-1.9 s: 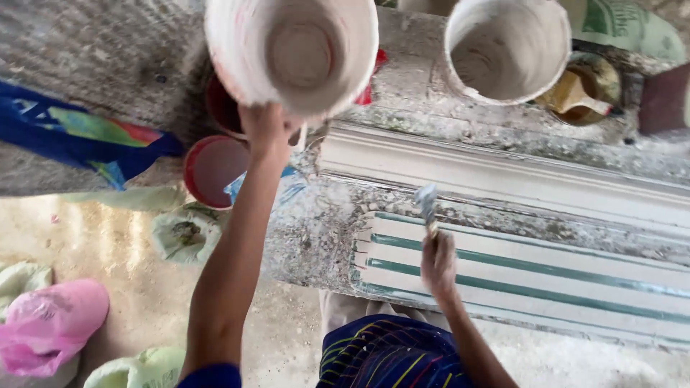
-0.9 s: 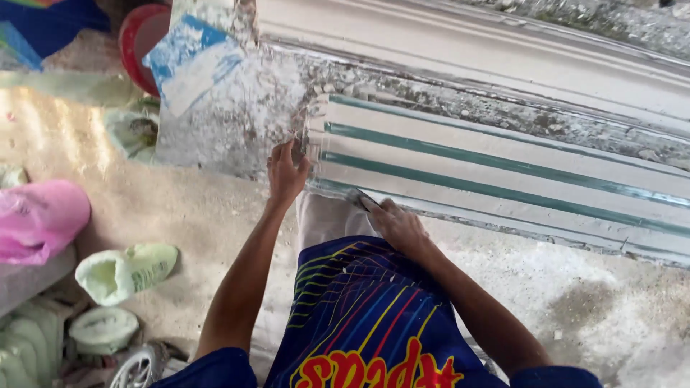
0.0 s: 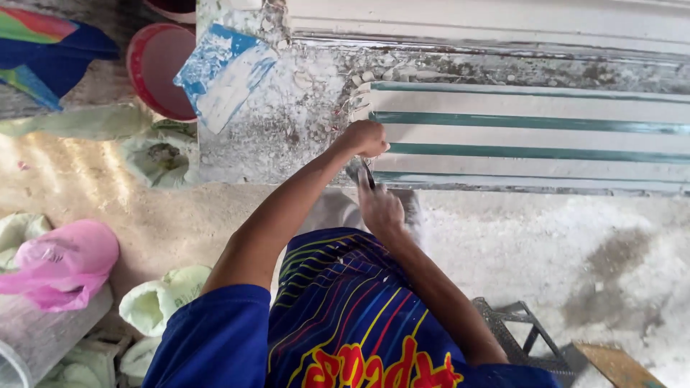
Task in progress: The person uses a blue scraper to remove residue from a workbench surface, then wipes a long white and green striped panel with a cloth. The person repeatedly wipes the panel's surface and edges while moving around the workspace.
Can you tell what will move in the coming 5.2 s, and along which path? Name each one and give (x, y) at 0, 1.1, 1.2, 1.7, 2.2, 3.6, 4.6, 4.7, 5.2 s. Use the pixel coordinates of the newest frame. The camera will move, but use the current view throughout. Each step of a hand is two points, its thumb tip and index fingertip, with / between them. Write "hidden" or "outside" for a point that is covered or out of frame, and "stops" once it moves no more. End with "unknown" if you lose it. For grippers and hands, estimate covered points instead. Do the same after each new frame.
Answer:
metal putty knife: (363, 175) (365, 162) (367, 159) (363, 161) (364, 139) (367, 109) (362, 115) (364, 145) (360, 133)
left hand: (385, 146)/(373, 150) (354, 106)/(343, 97) (351, 128)/(333, 115) (393, 119)/(377, 125) (391, 126)/(380, 132) (391, 97)/(381, 105) (387, 98)/(373, 100) (385, 95)/(371, 99) (376, 98)/(365, 104)
right hand: (363, 194)/(361, 168) (356, 180)/(366, 158) (358, 171)/(368, 154) (358, 188)/(363, 161) (356, 153)/(364, 131) (359, 127)/(363, 104) (355, 135)/(357, 113) (360, 175)/(363, 152) (356, 164)/(354, 148)

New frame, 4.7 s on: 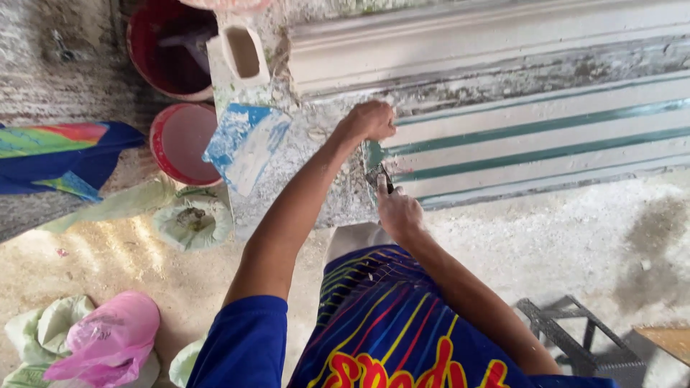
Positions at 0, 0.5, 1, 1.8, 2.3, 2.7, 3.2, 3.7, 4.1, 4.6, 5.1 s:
metal putty knife: (383, 179) (376, 168) (364, 209) (346, 154) (318, 134) (336, 216) (336, 228) (315, 182) (298, 177) (291, 240) (282, 197)
blue plastic scraper sheet: (246, 145) (246, 145) (246, 145) (246, 145) (238, 174) (302, 214) (300, 207) (283, 216) (295, 203) (293, 207) (295, 200)
left hand: (391, 128)/(379, 134) (383, 132)/(373, 140) (374, 141)/(367, 150) (254, 139)/(219, 119) (247, 181)/(221, 179) (329, 238)/(330, 235) (327, 211)/(337, 219) (317, 217)/(317, 236) (323, 214)/(316, 225) (316, 220)/(316, 229) (319, 216)/(320, 219)
right hand: (385, 207)/(383, 186) (379, 198)/(373, 183) (357, 201)/(357, 194) (339, 172)/(336, 154) (320, 149)/(318, 143) (337, 228)/(338, 215) (325, 230)/(326, 216) (307, 191)/(313, 176) (287, 195)/(296, 177) (279, 245)/(285, 225) (282, 216)/(288, 208)

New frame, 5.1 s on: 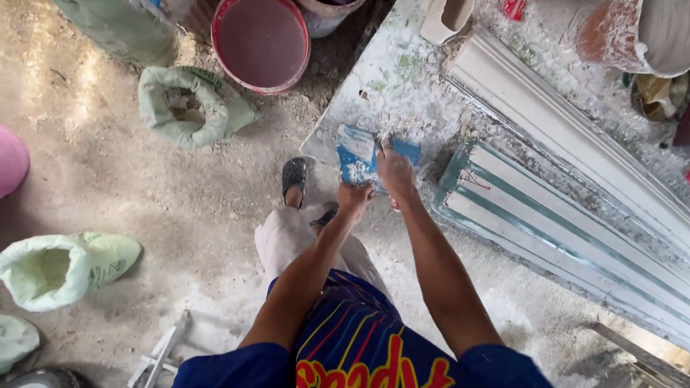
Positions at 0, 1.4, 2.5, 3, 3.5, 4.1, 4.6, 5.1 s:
metal putty knife: (385, 148) (368, 140) (355, 177) (384, 147) (389, 199) (386, 205) (383, 167) (373, 180)
blue plastic scraper sheet: (372, 160) (358, 174) (370, 164) (371, 179) (367, 175) (363, 197) (357, 187) (351, 188)
left hand: (372, 187)/(371, 190) (349, 191)/(329, 181) (356, 198)/(352, 192) (359, 207)/(355, 201) (355, 197)/(343, 189) (352, 181)/(339, 167) (346, 175)/(331, 153) (349, 181)/(337, 159)
right hand: (372, 163)/(380, 160) (357, 156)/(361, 150) (345, 187)/(351, 184) (369, 154)/(380, 152) (382, 202)/(386, 194) (390, 205)/(392, 195) (386, 178)/(373, 176) (373, 191)/(367, 193)

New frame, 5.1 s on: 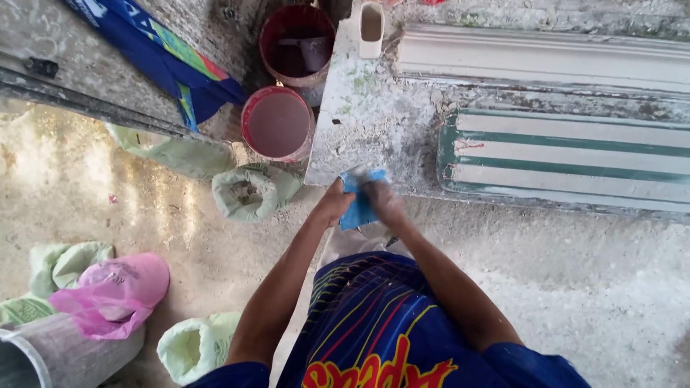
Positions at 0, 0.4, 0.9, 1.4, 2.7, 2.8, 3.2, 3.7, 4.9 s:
metal putty knife: (363, 181) (431, 171) (402, 216) (402, 192) (383, 148) (383, 186) (381, 185) (369, 188) (399, 166)
blue plastic scraper sheet: (361, 198) (375, 165) (381, 181) (385, 174) (390, 179) (396, 179) (396, 179) (396, 175) (389, 181)
left hand: (352, 192)/(341, 179) (381, 196)/(395, 175) (376, 200)/(366, 206) (376, 195)/(367, 200) (385, 203)/(384, 205) (385, 203)/(385, 205) (386, 206)/(384, 209) (391, 209)/(389, 213) (386, 205)/(385, 209)
right hand: (364, 189)/(365, 195) (428, 175)/(427, 175) (398, 225)/(398, 209) (397, 197)/(404, 189) (376, 161)/(382, 153) (378, 186)/(380, 175) (373, 194)/(381, 184) (364, 197)/(371, 190) (394, 174)/(400, 165)

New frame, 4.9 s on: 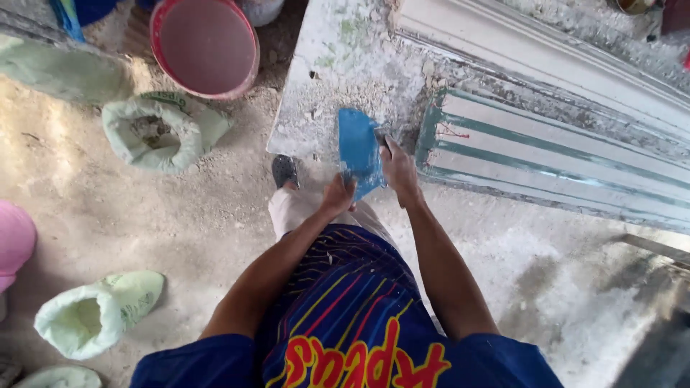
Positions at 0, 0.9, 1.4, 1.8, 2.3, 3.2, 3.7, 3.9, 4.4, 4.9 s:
metal putty knife: (383, 141) (376, 144) (394, 143) (391, 158) (376, 168) (351, 143) (348, 164) (361, 145) (394, 123) (383, 162)
blue plastic scraper sheet: (361, 151) (363, 146) (358, 155) (356, 149) (355, 159) (358, 160) (358, 159) (359, 159) (362, 166) (294, 111)
left hand: (358, 178)/(352, 181) (355, 176)/(344, 168) (349, 129)/(340, 119) (349, 167)/(341, 172) (345, 173)/(339, 178) (346, 187)/(333, 171) (346, 190)/(344, 180) (351, 189)/(348, 189) (352, 179)/(346, 181) (293, 138)/(291, 145)
right hand: (377, 150)/(382, 138) (368, 153)/(374, 140) (372, 158)/(387, 126) (377, 169)/(386, 156) (367, 171)/(370, 168) (347, 158)/(347, 142) (344, 174)/(345, 162) (353, 157)/(355, 144) (383, 128)/(385, 117) (374, 171)/(377, 156)

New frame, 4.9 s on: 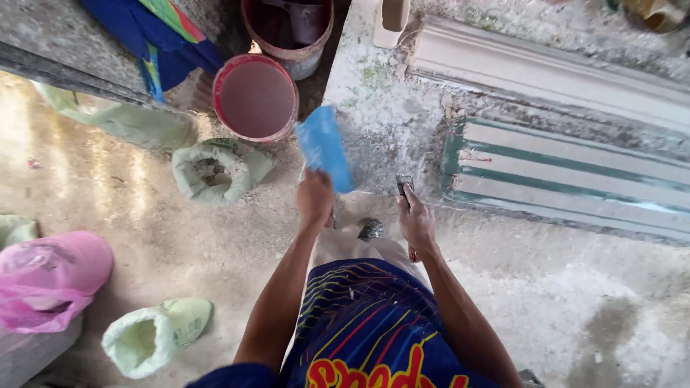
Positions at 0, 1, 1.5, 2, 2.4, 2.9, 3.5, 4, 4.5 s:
metal putty knife: (405, 191) (347, 159) (366, 160) (432, 145) (408, 163) (397, 185) (365, 159) (366, 167) (482, 203)
blue plastic scraper sheet: (323, 149) (338, 161) (350, 176) (369, 172) (385, 180) (381, 189) (358, 198) (357, 183) (469, 160)
left hand: (322, 172)/(321, 179) (336, 176)/(315, 170) (338, 194)/(325, 171) (341, 198)/(358, 174) (363, 198)/(382, 179) (380, 226)/(380, 191) (342, 211)/(332, 190) (345, 195)/(337, 177) (422, 159)/(421, 177)
right hand: (397, 199)/(400, 185) (357, 168)/(360, 164) (366, 161)/(371, 161) (421, 160)/(420, 172) (411, 173)/(413, 186) (397, 193)/(399, 193) (366, 169)/(372, 171) (370, 180)/(370, 183) (466, 195)/(468, 204)

